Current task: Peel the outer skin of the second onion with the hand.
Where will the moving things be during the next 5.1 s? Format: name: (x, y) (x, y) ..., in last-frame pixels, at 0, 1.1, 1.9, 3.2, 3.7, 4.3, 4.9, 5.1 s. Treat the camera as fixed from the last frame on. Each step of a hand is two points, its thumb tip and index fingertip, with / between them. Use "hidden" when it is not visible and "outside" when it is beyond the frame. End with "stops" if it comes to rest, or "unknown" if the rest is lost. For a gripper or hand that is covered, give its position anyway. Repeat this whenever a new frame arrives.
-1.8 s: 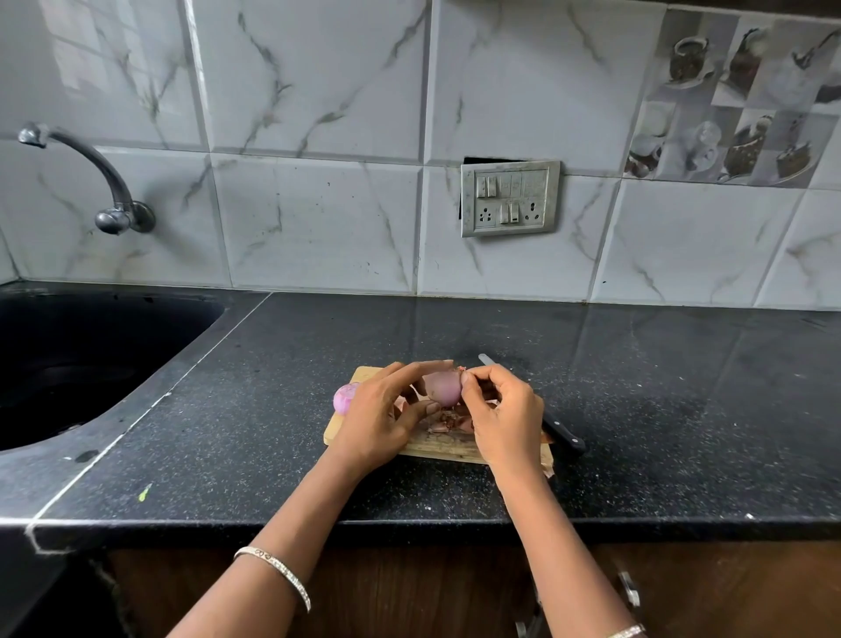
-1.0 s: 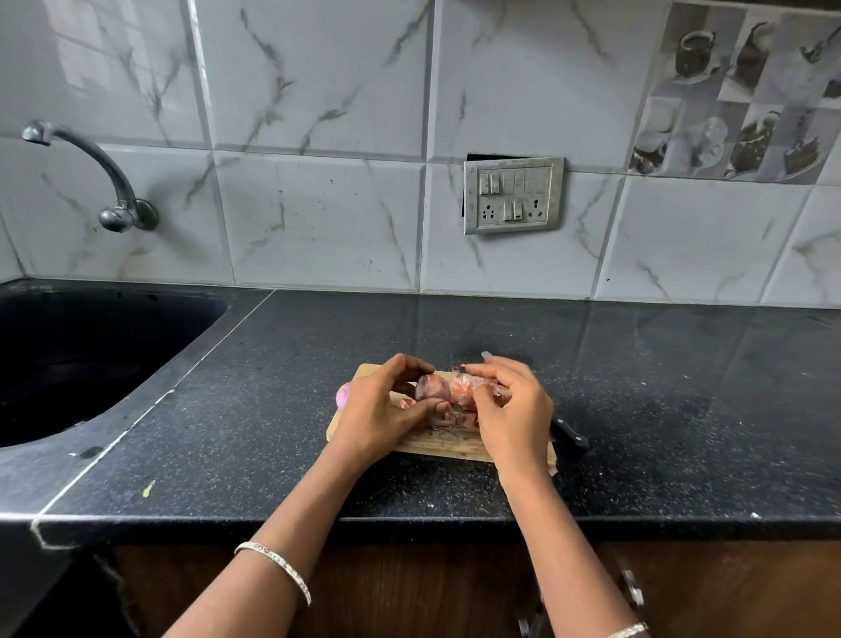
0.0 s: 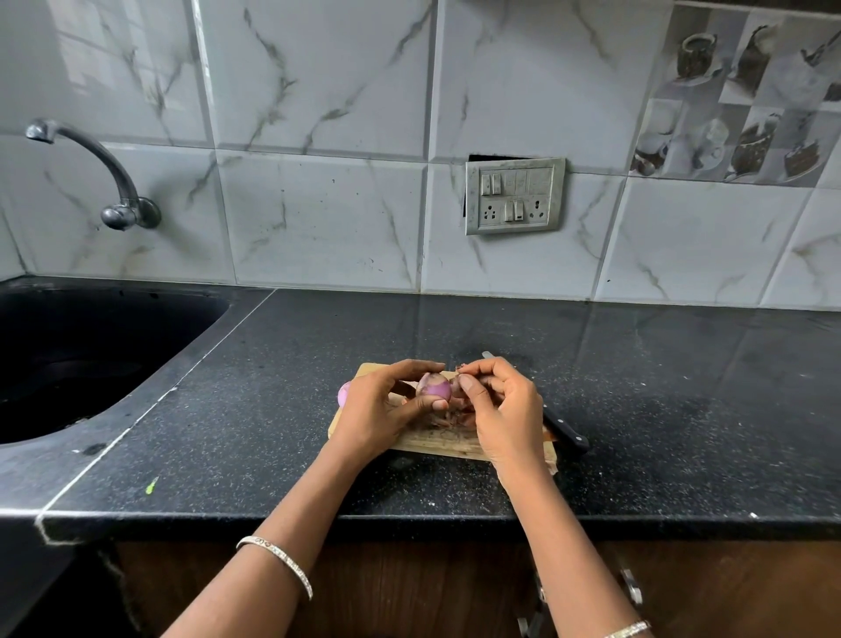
left hand: (447, 403)/(443, 368) (442, 412)/(434, 368) (445, 414)/(428, 377) (427, 380)/(436, 384) (422, 374)/(433, 379) (415, 377)/(429, 393) stops
right hand: (467, 379)/(463, 378) (451, 384)/(447, 372) (456, 387)/(447, 370) (453, 384)/(443, 380) (439, 386)/(440, 371) (432, 396)/(439, 396) stops

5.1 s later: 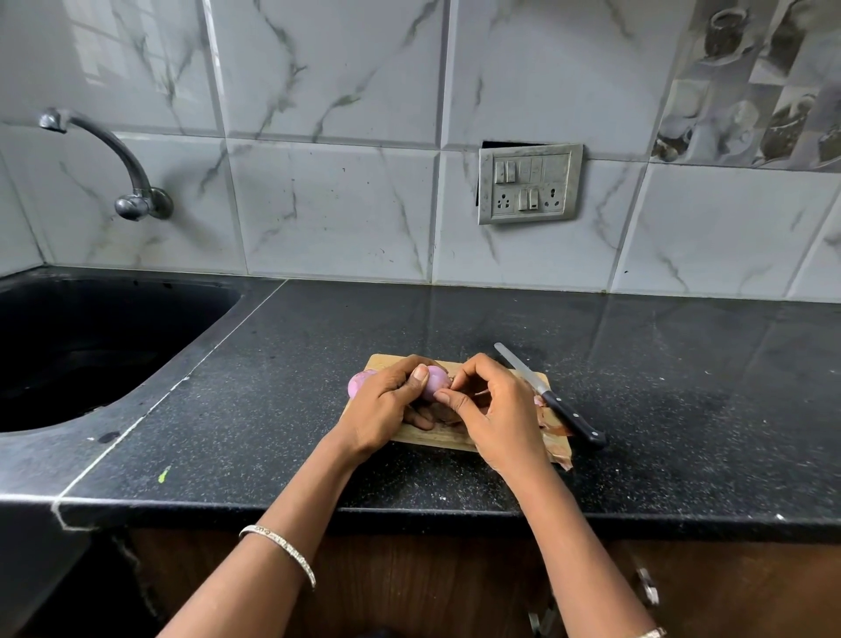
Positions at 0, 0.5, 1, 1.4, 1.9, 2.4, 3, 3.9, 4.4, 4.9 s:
left hand: (425, 369)/(444, 380) (424, 365)/(437, 384) (430, 362)/(434, 393) (425, 359)/(435, 379) (431, 360)/(438, 388) (429, 360)/(437, 390) (431, 357)/(437, 387) (433, 404)/(444, 367) (432, 388)/(445, 360) (433, 387)/(445, 365)
right hand: (438, 390)/(456, 389) (436, 389)/(444, 382) (439, 390)/(445, 389) (447, 390)/(456, 382) (442, 389)/(454, 391) (445, 386)/(452, 391) (444, 386)/(448, 386) (440, 388)/(448, 374) (444, 391)/(453, 388) (443, 389)/(452, 380)

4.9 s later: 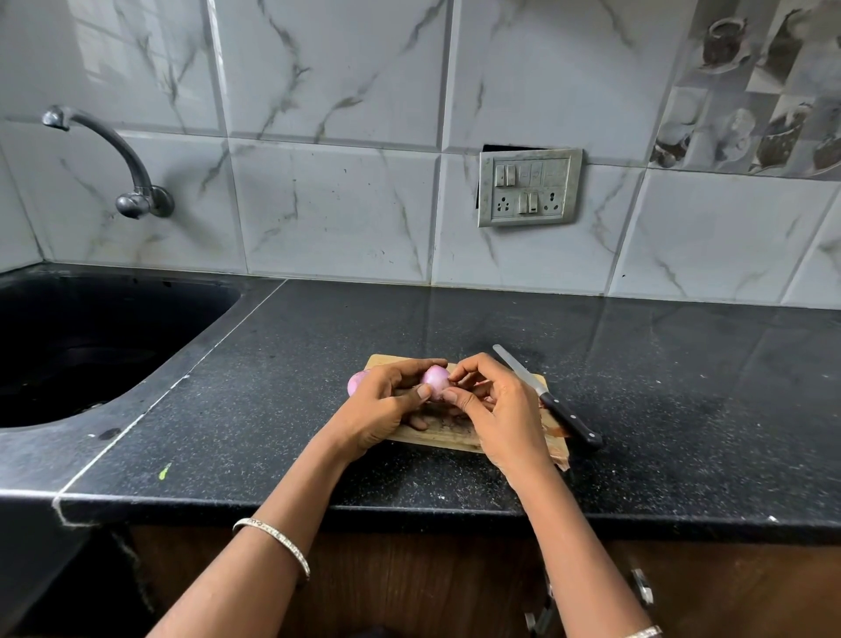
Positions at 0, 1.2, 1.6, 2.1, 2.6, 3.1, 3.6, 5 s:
left hand: (432, 388)/(445, 366) (432, 374)/(446, 366) (427, 373)/(448, 369) (427, 374)/(447, 366) (428, 376)/(449, 361) (422, 364)/(443, 352) (431, 369)/(451, 360) (436, 370)/(449, 363)
right hand: (442, 389)/(452, 381) (444, 384)/(450, 381) (433, 399)/(446, 376) (434, 399)/(449, 397) (452, 384)/(454, 380) (476, 386)/(470, 378) (436, 391)/(446, 374) (444, 385)/(447, 377)

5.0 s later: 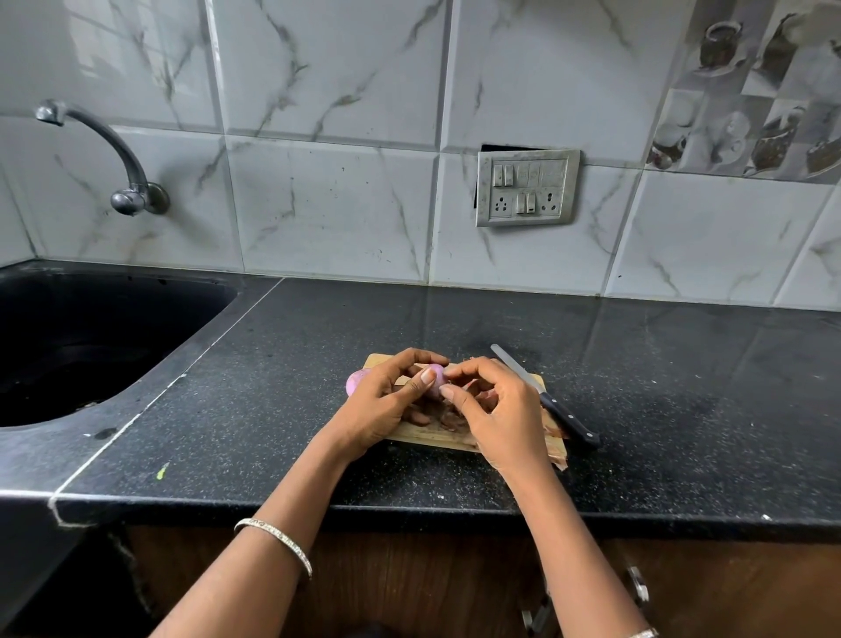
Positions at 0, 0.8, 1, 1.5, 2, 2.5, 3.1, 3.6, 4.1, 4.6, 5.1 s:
left hand: (435, 369)/(448, 362) (430, 366)/(444, 367) (435, 368)/(443, 377) (438, 368)/(440, 381) (438, 371)/(441, 369) (427, 363)/(447, 365) (431, 364)/(444, 375) (430, 362)/(444, 378) (430, 366)/(443, 376) (433, 363)/(440, 384) (434, 366)/(436, 382)
right hand: (443, 385)/(446, 377) (458, 397)/(457, 374) (432, 400)/(449, 370) (433, 398)/(452, 390) (456, 386)/(454, 374) (441, 386)/(450, 367) (439, 390)/(451, 378) (440, 388)/(449, 380) (445, 380)/(451, 372) (439, 384)/(444, 376) (441, 385)/(445, 378)

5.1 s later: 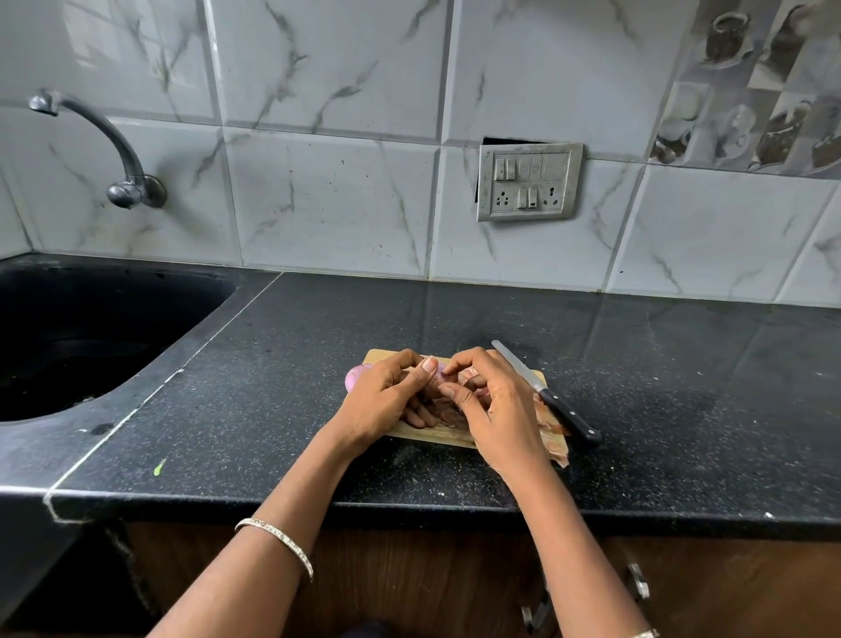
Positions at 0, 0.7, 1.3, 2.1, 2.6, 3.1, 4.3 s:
left hand: (435, 362)/(437, 378) (439, 368)/(430, 379) (436, 365)/(426, 370) (431, 363)/(436, 368) (427, 363)/(434, 365) (434, 369)/(444, 370) (418, 342)/(429, 391)
right hand: (441, 381)/(446, 374) (445, 389)/(447, 380) (453, 379)/(455, 371) (458, 384)/(456, 382) (450, 377)/(456, 369) (463, 375)/(466, 378) (438, 389)/(446, 384)

